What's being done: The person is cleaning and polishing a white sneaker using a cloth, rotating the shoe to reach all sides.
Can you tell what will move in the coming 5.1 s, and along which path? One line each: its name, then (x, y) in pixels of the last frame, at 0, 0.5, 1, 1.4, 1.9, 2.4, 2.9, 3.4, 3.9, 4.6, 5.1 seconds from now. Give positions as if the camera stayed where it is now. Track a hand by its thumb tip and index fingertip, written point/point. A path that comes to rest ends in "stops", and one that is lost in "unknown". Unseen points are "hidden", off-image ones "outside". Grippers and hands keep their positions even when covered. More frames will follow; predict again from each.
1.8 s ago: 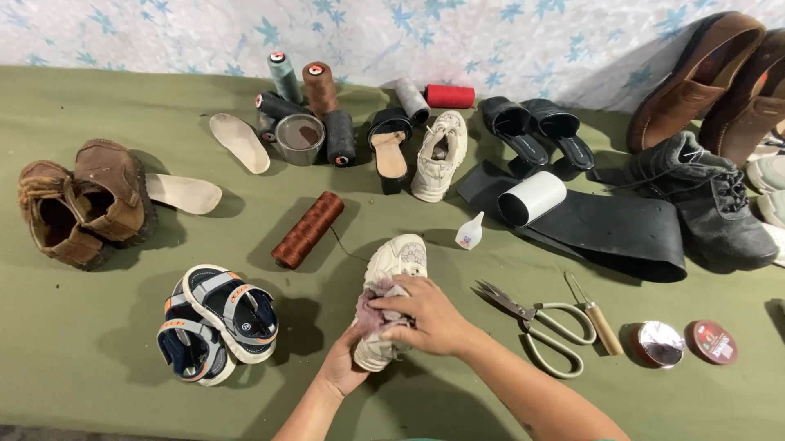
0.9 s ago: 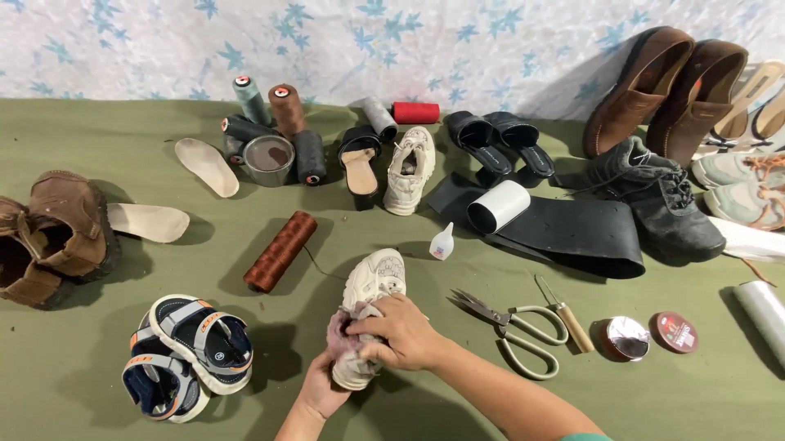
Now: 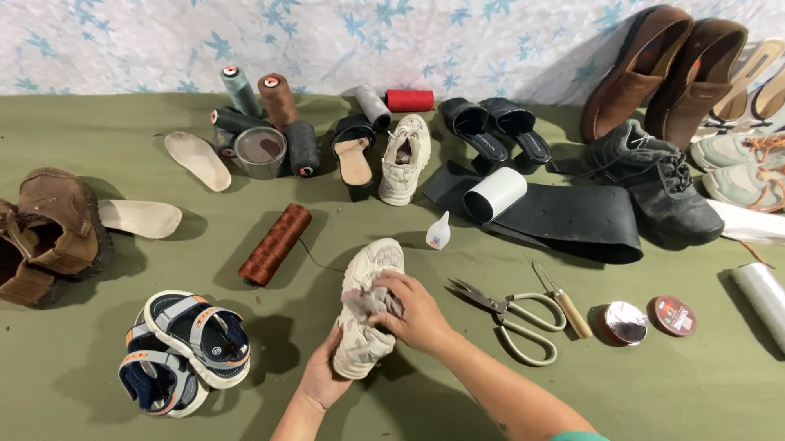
white sneaker: (367, 311) (387, 321) (389, 287) stops
mauve and grey cloth: (372, 303) (414, 261) (425, 302) (407, 331) (412, 352) (412, 342) (413, 342) (409, 343) (408, 348) (406, 350) (400, 356)
left hand: (339, 325)/(361, 311) (363, 344)/(369, 321) (381, 355)/(375, 329) (397, 328)/(395, 312) (405, 330)/(411, 319) (397, 332)/(397, 309) (401, 334)/(401, 311) (413, 340)/(405, 314) (407, 338)/(401, 322) (390, 326)/(388, 308) (377, 322)/(374, 306)
right hand: (368, 319)/(372, 286) (423, 263)/(422, 262) (433, 321)/(438, 276) (430, 346)/(434, 288) (420, 351)/(411, 338) (444, 319)/(438, 329) (444, 319)/(437, 329) (438, 327)/(431, 329) (418, 384)/(399, 357) (416, 371)/(420, 383) (413, 376)/(437, 387)

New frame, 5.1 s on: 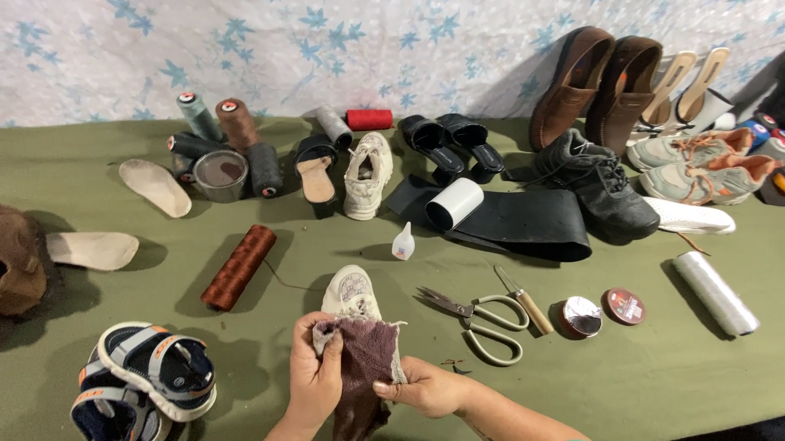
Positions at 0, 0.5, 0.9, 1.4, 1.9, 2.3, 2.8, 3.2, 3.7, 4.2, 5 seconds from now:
white sneaker: (352, 300) (352, 300) (354, 329) (352, 329) (357, 331) (363, 330) (362, 336) (361, 332) (358, 322) (363, 321) (369, 320)
mauve and grey cloth: (362, 367) (420, 275) (381, 352) (389, 348) (372, 341) (365, 391) (389, 323) (370, 373) (373, 367) (376, 349) (367, 356)
left hand: (338, 336)/(334, 321) (357, 354)/(336, 322) (348, 367)/(350, 335) (351, 363)/(343, 333) (350, 362)/(346, 331) (359, 358)/(355, 331) (353, 358)/(355, 333) (351, 365)/(355, 334) (354, 369)/(355, 331) (345, 354)/(353, 328) (345, 357)/(355, 328)
right hand: (376, 386)/(401, 395) (419, 307)/(409, 306) (376, 395)/(363, 382) (384, 374)/(376, 377) (370, 362)/(370, 322) (375, 394)/(359, 383) (395, 333)/(383, 327) (378, 403)/(362, 385) (380, 403)/(356, 371) (359, 374)/(364, 363) (378, 376)/(375, 384)

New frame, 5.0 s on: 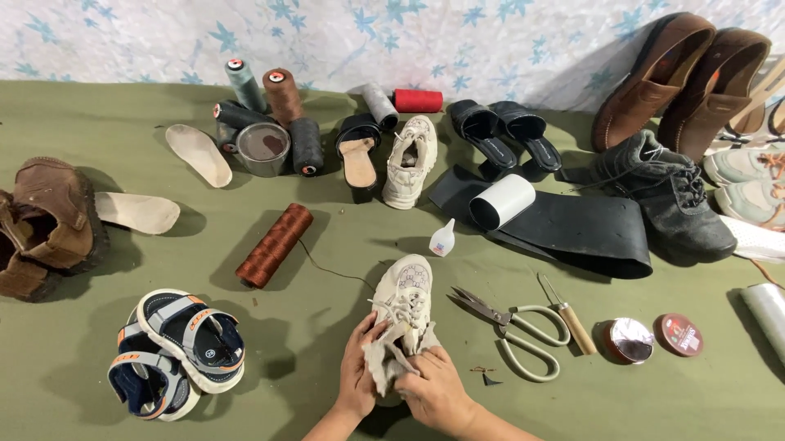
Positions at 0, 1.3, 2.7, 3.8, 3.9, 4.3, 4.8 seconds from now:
white sneaker: (402, 318) (401, 314) (398, 318) (399, 322) (400, 322) (402, 330) (379, 328)
mauve and grey cloth: (395, 354) (389, 352) (417, 315) (434, 321) (430, 345) (473, 310) (421, 302)
left hand: (374, 353)/(385, 322) (367, 335)/(374, 315) (423, 389)/(379, 319) (420, 386)/(382, 320) (423, 386)/(378, 322) (398, 367)/(375, 325) (365, 353)/(374, 333)
right hand: (405, 377)/(401, 385) (387, 329)/(381, 339) (419, 342)/(404, 322) (413, 352)/(413, 321) (420, 368)/(417, 357) (467, 321)/(465, 333) (426, 313)/(407, 290)

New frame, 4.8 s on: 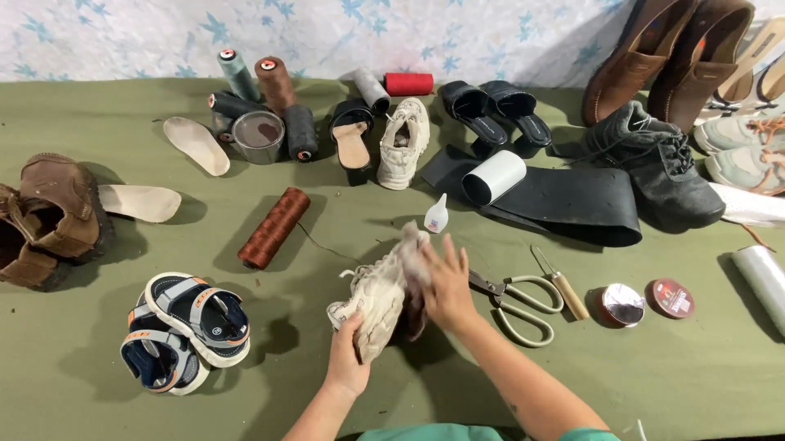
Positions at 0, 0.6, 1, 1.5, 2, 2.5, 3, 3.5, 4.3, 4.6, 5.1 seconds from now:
white sneaker: (378, 300) (387, 290) (383, 289) (376, 288) (365, 289) (367, 273) (368, 279) stops
mauve and grey cloth: (416, 272) (391, 306) (411, 334) (398, 303) (434, 329) (428, 329) (430, 326) (399, 341) (402, 324) stops
white sneaker: (404, 143) (404, 143) (404, 143) (404, 143) (404, 143) (404, 143) (404, 143) (404, 143) (406, 135) (428, 121) (416, 114)
left hand: (365, 324)/(373, 306) (363, 310)/(373, 298) (350, 302)/(368, 290) (347, 304)/(367, 291) (349, 317)/(336, 295) (388, 322)/(357, 285) (390, 350)/(367, 307) (342, 263)/(329, 246) (344, 262)/(339, 259) stops
right hand: (421, 282)/(402, 261) (415, 318)/(393, 298) (425, 328)/(416, 320) (400, 314)/(399, 285) (443, 317)/(456, 330) (435, 318)/(444, 326) (431, 319)/(447, 327) (396, 319)/(395, 301) (403, 161)/(404, 142) (439, 142)/(428, 135) (377, 343)/(358, 257)

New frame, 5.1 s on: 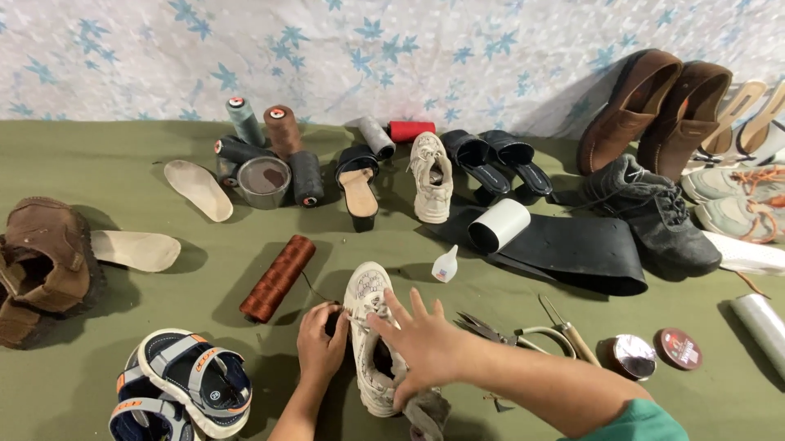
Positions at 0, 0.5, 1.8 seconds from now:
white sneaker: (374, 338) (378, 338) (396, 183)
right hand: (393, 416)/(369, 316) (387, 411)/(403, 385) (395, 202)/(400, 172)

